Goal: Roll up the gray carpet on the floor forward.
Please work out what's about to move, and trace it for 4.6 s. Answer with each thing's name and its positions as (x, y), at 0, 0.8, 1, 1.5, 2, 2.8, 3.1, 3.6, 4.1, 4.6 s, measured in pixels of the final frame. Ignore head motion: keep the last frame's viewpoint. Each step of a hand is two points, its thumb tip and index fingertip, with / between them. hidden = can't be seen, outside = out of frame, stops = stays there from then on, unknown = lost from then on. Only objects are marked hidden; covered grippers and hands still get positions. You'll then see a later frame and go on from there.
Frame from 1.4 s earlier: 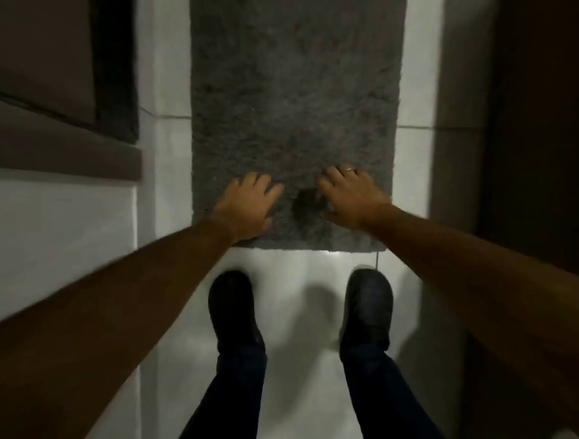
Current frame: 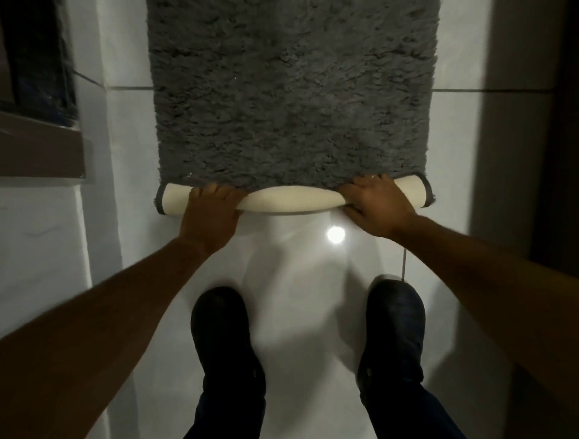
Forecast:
gray shaggy carpet with cream backing: (293, 113) (292, 92) (294, 97) (295, 89) (298, 92) (301, 106) (302, 132) (302, 167) (301, 138) (301, 156)
left hand: (236, 214)/(238, 196) (240, 186)/(235, 166) (247, 217)/(245, 190) (264, 209)/(237, 130) (247, 192)/(243, 160) (261, 206)/(250, 138) (252, 208)/(249, 172) (241, 194)/(240, 151) (263, 169)/(242, 96) (267, 189)/(275, 220)
right hand: (344, 209)/(343, 197) (348, 187)/(353, 163) (348, 212)/(356, 184) (334, 198)/(357, 133) (354, 187)/(352, 152) (337, 202)/(360, 138) (357, 204)/(358, 156) (349, 179)/(358, 129) (278, 127)/(297, 79) (272, 178)/(275, 134)

